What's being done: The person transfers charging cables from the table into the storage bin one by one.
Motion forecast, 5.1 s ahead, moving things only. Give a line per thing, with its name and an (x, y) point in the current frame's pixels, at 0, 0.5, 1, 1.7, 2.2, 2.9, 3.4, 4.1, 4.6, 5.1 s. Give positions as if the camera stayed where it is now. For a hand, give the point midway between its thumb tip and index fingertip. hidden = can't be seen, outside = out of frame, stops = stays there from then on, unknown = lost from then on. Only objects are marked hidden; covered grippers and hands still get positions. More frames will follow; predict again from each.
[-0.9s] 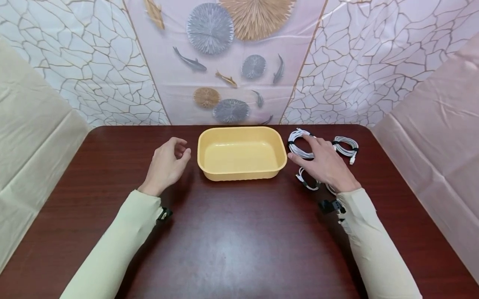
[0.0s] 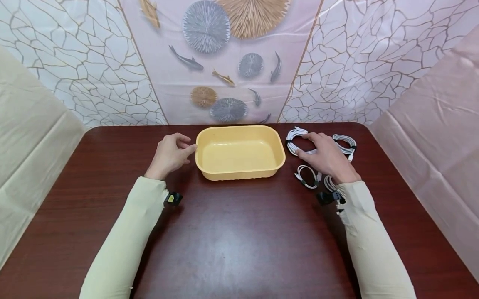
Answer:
right hand: (303, 143) (305, 151) (307, 157) (308, 162) stops

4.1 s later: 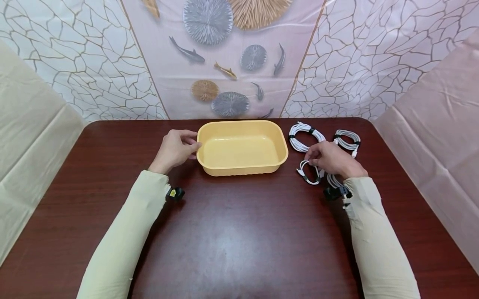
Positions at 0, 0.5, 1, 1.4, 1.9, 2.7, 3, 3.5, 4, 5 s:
small white coiled cable with dark ties: (310, 172) (310, 171) (310, 169) (310, 168) (310, 167) (313, 166) (313, 164) (313, 163) (314, 161) (312, 159)
right hand: (312, 162) (312, 161) (312, 158) (312, 157) (313, 156) (316, 155) (316, 154) (316, 152) (316, 150) (314, 148)

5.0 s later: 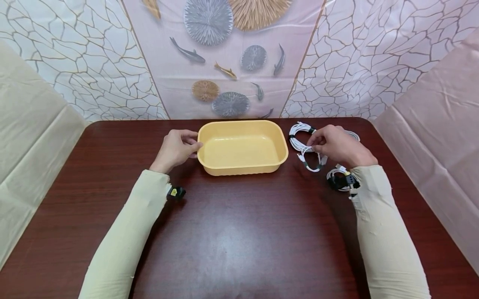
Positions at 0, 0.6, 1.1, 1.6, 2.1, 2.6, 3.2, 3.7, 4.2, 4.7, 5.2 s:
small white coiled cable with dark ties: (312, 159) (312, 157) (310, 154) (307, 153) (303, 151) (302, 150) (299, 149) (294, 147) (291, 146) (286, 145) (280, 143)
right hand: (314, 148) (314, 146) (312, 142) (309, 141) (306, 140) (305, 139) (302, 138) (298, 137) (293, 135) (288, 134) (282, 133)

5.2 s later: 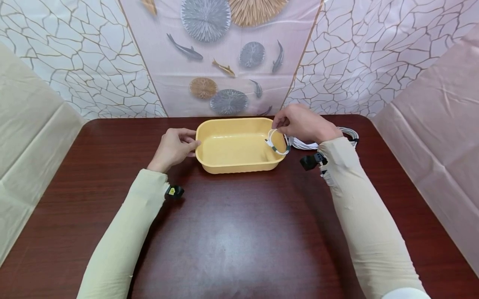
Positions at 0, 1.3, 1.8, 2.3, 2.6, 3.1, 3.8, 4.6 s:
small white coiled cable with dark ties: (278, 141) (270, 146) (268, 148) (268, 151) (267, 153) (266, 154) stops
right hand: (281, 130) (269, 134) (267, 138) (266, 142) (266, 145) (266, 147) (266, 150) (264, 151)

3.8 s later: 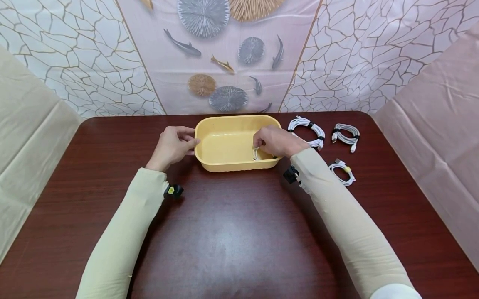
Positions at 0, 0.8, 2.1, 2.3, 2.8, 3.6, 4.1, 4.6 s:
right hand: (266, 148) (264, 149) (270, 144) (272, 144) (275, 147) (276, 147) (286, 143) (293, 144)

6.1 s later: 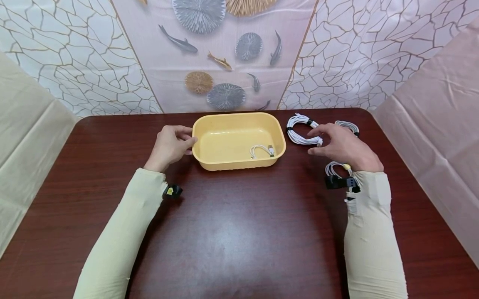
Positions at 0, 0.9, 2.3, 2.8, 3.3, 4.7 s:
right hand: (312, 145) (321, 153) (334, 161) (335, 163) (334, 165) (337, 169)

